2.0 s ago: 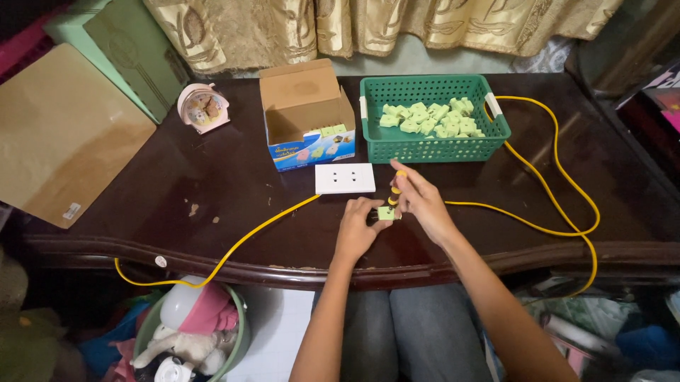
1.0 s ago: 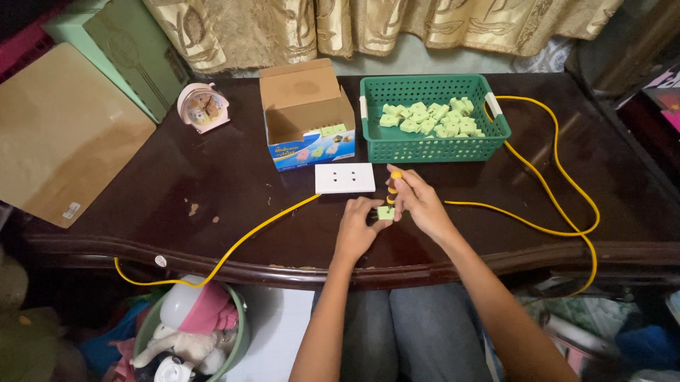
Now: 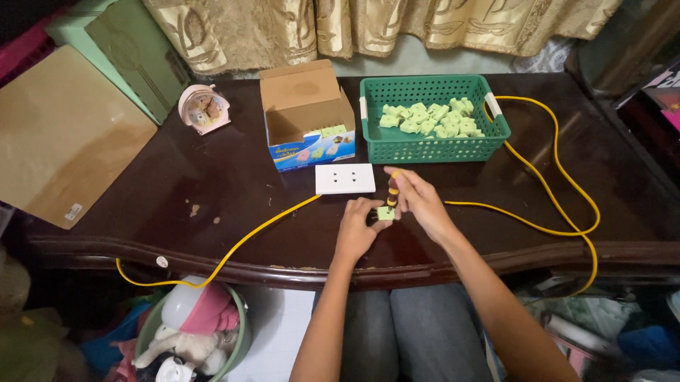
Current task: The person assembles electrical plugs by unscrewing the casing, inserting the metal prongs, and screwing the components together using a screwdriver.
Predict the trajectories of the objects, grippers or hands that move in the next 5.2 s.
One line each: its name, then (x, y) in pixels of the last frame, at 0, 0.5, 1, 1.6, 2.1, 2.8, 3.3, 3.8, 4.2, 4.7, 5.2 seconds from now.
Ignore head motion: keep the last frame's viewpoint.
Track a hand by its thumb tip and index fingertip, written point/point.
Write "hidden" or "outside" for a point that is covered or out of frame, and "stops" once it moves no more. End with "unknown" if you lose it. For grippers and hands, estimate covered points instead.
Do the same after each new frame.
red and yellow screwdriver: (392, 192) (395, 190) (396, 192) (410, 191) (413, 197) (416, 199) stops
light green plug casing base: (387, 214) (388, 215) (389, 215) (391, 232) (390, 231) (390, 216) (387, 228) (389, 225) (385, 222) (390, 216) (390, 217)
light green plug casing cover: (387, 212) (388, 213) (389, 213) (391, 230) (390, 229) (390, 214) (388, 225) (390, 229) stops
left hand: (391, 224)/(383, 205) (391, 225)/(382, 205) (391, 225)/(382, 202) (392, 243)/(368, 191) (392, 242)/(377, 203) (391, 226)/(385, 211) (389, 237)/(383, 220) (387, 223)/(384, 224) (390, 230)/(384, 219) (397, 220)/(391, 204) (400, 220)/(392, 207)
right hand: (400, 174)/(389, 172) (404, 173)/(392, 170) (396, 180)/(399, 174) (417, 173)/(419, 172) (426, 181)/(426, 181) (438, 188)/(434, 187) (436, 189)/(433, 188) (435, 189)/(432, 188) (434, 188)/(432, 188) (436, 190)/(433, 189) (441, 190)/(438, 191)

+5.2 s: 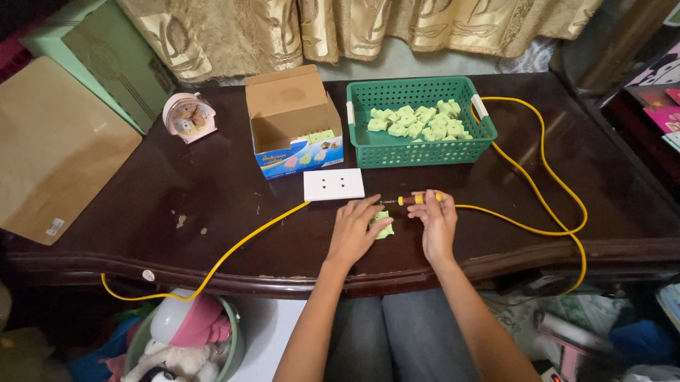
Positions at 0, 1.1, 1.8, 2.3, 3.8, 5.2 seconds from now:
red and yellow screwdriver: (410, 199) (406, 201) (391, 216) stops
metal plug prong: hidden (361, 216) (360, 199) (363, 199) (364, 202) (362, 205)
left hand: (391, 221)/(383, 208) (358, 216)/(357, 219) (358, 204)/(357, 198) (366, 207)/(363, 197) (365, 210)/(364, 203) (365, 211)/(364, 205)
right hand: (431, 190)/(428, 191) (405, 210)/(407, 197) (383, 216)/(380, 207) (382, 216)/(383, 203) (377, 220)/(389, 209) (380, 218)/(386, 214)

